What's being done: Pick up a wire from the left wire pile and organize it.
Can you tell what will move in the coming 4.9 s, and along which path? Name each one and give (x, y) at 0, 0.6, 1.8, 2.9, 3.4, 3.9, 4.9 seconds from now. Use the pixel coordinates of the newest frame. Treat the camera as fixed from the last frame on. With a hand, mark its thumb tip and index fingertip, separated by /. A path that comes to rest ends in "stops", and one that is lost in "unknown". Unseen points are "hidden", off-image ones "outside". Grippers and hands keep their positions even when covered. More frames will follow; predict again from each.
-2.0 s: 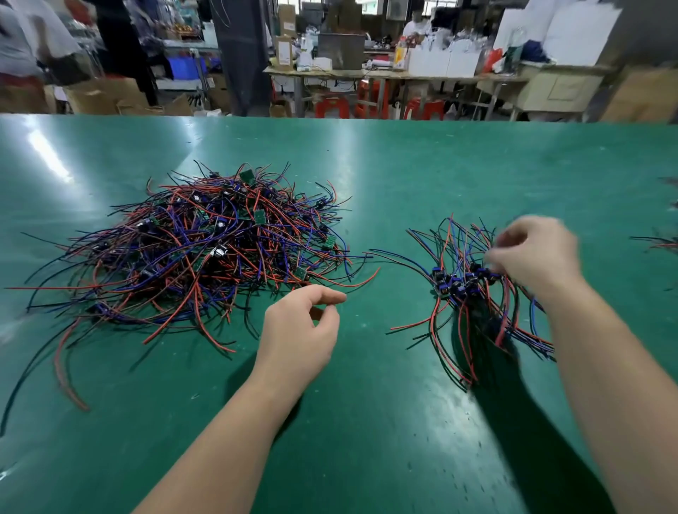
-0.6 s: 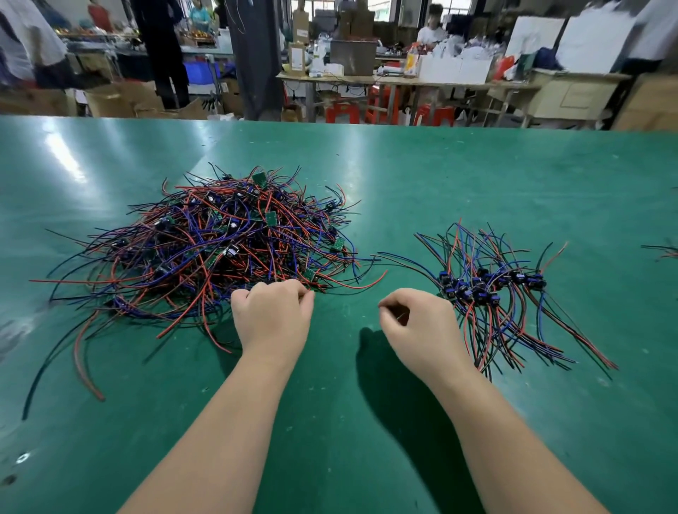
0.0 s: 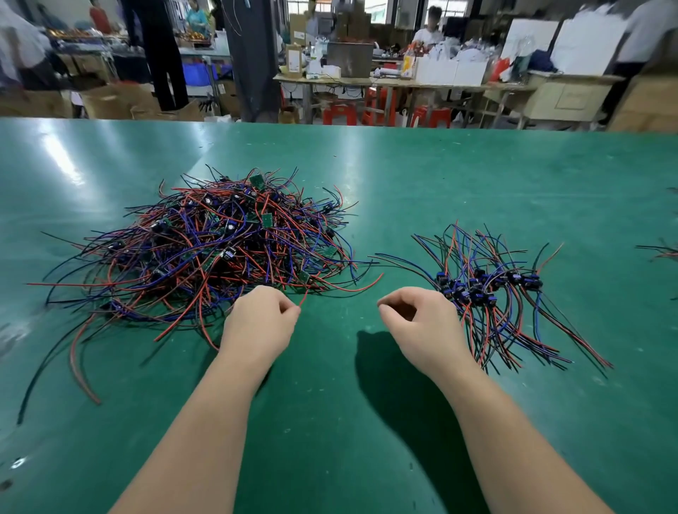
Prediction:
small circuit module with red, blue and black wires: (290, 307) (377, 356) (359, 294) (383, 306) (379, 318) (373, 311) (407, 92)
left hand: (296, 304)/(290, 322) (397, 388)/(393, 391) (361, 306)/(361, 268) (381, 311)/(376, 300) (379, 330)/(383, 315) (377, 322)/(368, 306) (330, 293)/(335, 290)
right hand: (383, 307)/(375, 311) (357, 312)/(357, 294) (372, 321)/(356, 319) (384, 289)/(382, 287) (381, 303)/(386, 305) (395, 288)/(396, 287) (413, 94)/(416, 84)

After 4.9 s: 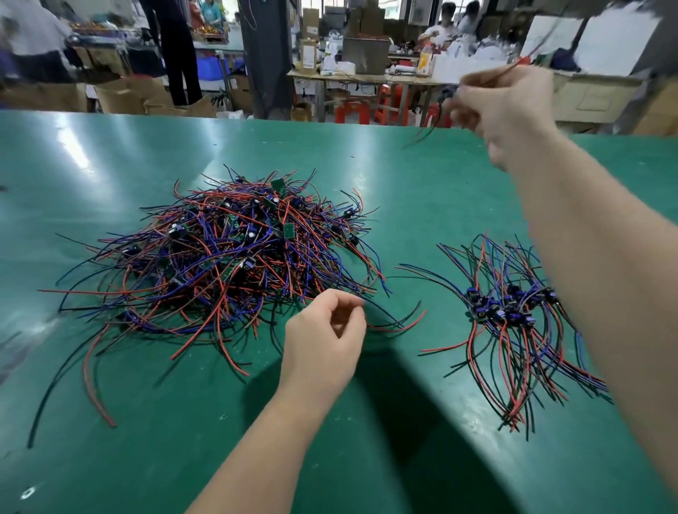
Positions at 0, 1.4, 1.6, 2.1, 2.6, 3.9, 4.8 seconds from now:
small circuit module with red, blue and black wires: (450, 95) (406, 222) stops
small circuit module with red, blue and black wires: hidden (378, 300) (436, 354) (429, 335) (432, 346) (432, 380) (445, 318)
left hand: (358, 311)/(364, 309) (368, 289)/(369, 290) (408, 364)/(436, 360) (416, 348)/(435, 356) (442, 366)/(435, 353) (439, 389)/(448, 387) (419, 326)/(434, 324)
right hand: (453, 98)/(459, 87) (411, 304)/(385, 320) (417, 318)/(404, 325) (447, 301)/(445, 300) (430, 309)/(439, 311) (515, 271)/(510, 281) (442, 307)/(431, 298)

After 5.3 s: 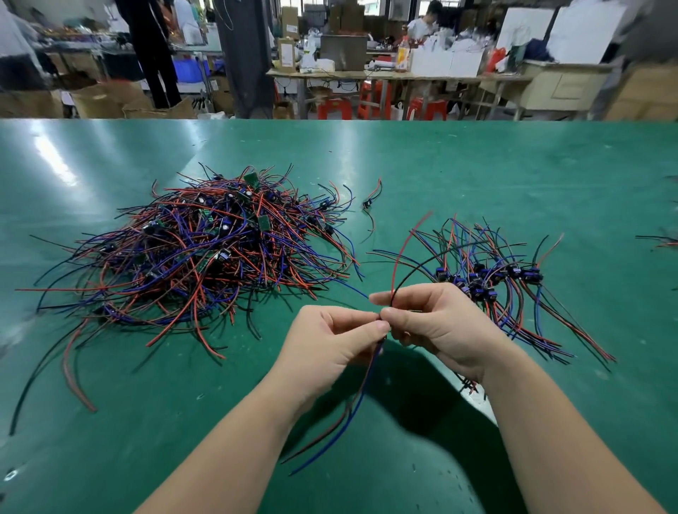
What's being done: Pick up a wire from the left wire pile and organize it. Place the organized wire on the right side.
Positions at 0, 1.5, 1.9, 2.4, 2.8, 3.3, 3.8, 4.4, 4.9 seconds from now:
small circuit module with red, blue and black wires: (386, 323) (497, 290) hidden hidden hidden hidden hidden hidden hidden
small circuit module with red, blue and black wires: hidden hidden (281, 290) (394, 325) (387, 283) (390, 290) (379, 316) (391, 346) (358, 279)
left hand: (386, 329)/(393, 326) (309, 307)/(308, 286) (301, 288)/(296, 275) (406, 334)/(420, 314) (358, 290)/(348, 246) (386, 308)/(403, 310) (386, 316)/(386, 317) (402, 356)/(392, 345) (347, 275)/(374, 275)
right hand: (382, 319)/(373, 311) (500, 290)/(495, 299) (461, 274)/(449, 270) (359, 318)/(346, 280) (423, 256)/(415, 258) (413, 267)/(416, 265) (386, 287)/(386, 289) (469, 255)/(474, 267) (375, 306)/(369, 287)

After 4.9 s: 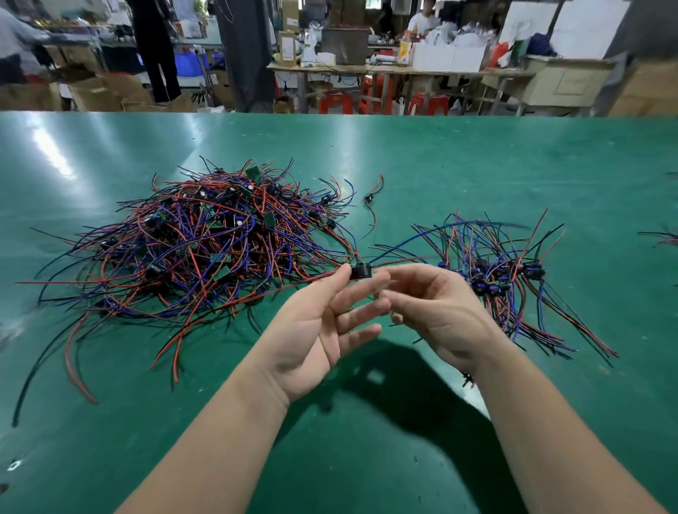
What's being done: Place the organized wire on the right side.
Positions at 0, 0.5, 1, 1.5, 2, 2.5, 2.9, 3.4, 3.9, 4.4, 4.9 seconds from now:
small circuit module with red, blue and black wires: (361, 271) (408, 301) (385, 329) (375, 332) (396, 283) (523, 283) hidden hidden hidden hidden hidden
small circuit module with red, blue and black wires: hidden hidden hidden hidden hidden (274, 297) (363, 283) (386, 310) (407, 366) (335, 252) (393, 273)
left hand: (351, 267)/(377, 268) (401, 324)/(407, 321) (402, 328)/(395, 339) (391, 329)/(382, 339) (364, 319)/(377, 295) (273, 298)/(275, 282) (360, 294)/(348, 265) (389, 314)/(387, 317) (416, 365)/(418, 362) (329, 256)/(356, 246) (387, 296)/(382, 286)
right hand: (378, 298)/(372, 279) (408, 279)/(402, 278) (397, 288)/(403, 298) (475, 249)/(443, 265) (381, 287)/(383, 277) (515, 281)/(513, 272) (387, 276)/(379, 280) (384, 289)/(381, 293) (481, 240)/(463, 252) (371, 303)/(360, 280) (401, 264)/(397, 259)

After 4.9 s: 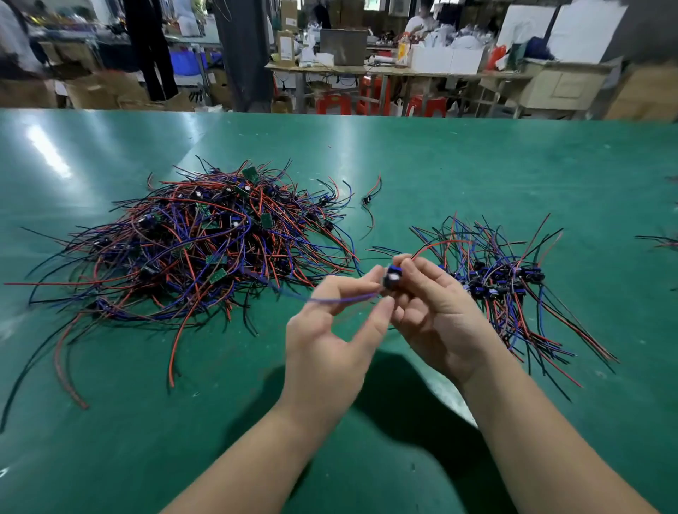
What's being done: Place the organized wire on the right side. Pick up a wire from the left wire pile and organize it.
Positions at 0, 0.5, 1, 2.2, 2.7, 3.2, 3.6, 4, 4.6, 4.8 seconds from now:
small circuit module with red, blue and black wires: (392, 278) (389, 318) (405, 371) (521, 287) (527, 291) hidden hidden hidden hidden hidden
small circuit module with red, blue and black wires: hidden hidden hidden hidden hidden (230, 294) (224, 283) (318, 282) (414, 268) (441, 264)
left hand: (385, 300)/(381, 290) (388, 322)/(388, 330) (411, 362)/(408, 376) (263, 295)/(254, 284) (254, 290)/(246, 281) (236, 290)/(235, 303) (225, 274)/(227, 287) (330, 264)/(330, 265) (314, 265)/(328, 261) (351, 303)/(364, 297)
right hand: (400, 268)/(396, 263) (381, 297)/(387, 300) (440, 262)/(437, 275) (521, 299)/(523, 285) (532, 288)/(530, 282) (474, 267)/(463, 260) (446, 272)/(435, 265) (366, 308)/(362, 263) (425, 260)/(426, 252) (445, 249)/(443, 250)

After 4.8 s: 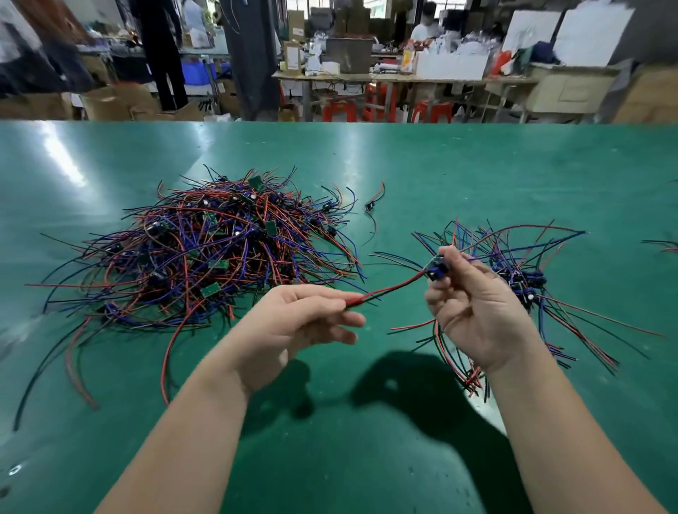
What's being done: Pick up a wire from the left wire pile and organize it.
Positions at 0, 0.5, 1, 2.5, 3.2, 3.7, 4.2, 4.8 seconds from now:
small circuit module with red, blue and black wires: (436, 269) (378, 336) (377, 326) (393, 371) (381, 330) (364, 285) (371, 281) (373, 314)
left hand: (349, 307)/(362, 301) (387, 328)/(388, 333) (378, 318)/(386, 317) (409, 369)/(401, 372) (384, 333)/(384, 328) (352, 282)/(369, 285) (366, 290)/(365, 299) (384, 320)/(383, 316)
right hand: (441, 254)/(440, 256) (372, 311)/(372, 316) (382, 291)/(374, 303) (441, 270)/(434, 273) (472, 243)/(439, 257) (363, 297)/(364, 279) (381, 284)/(374, 275) (379, 303)/(379, 310)

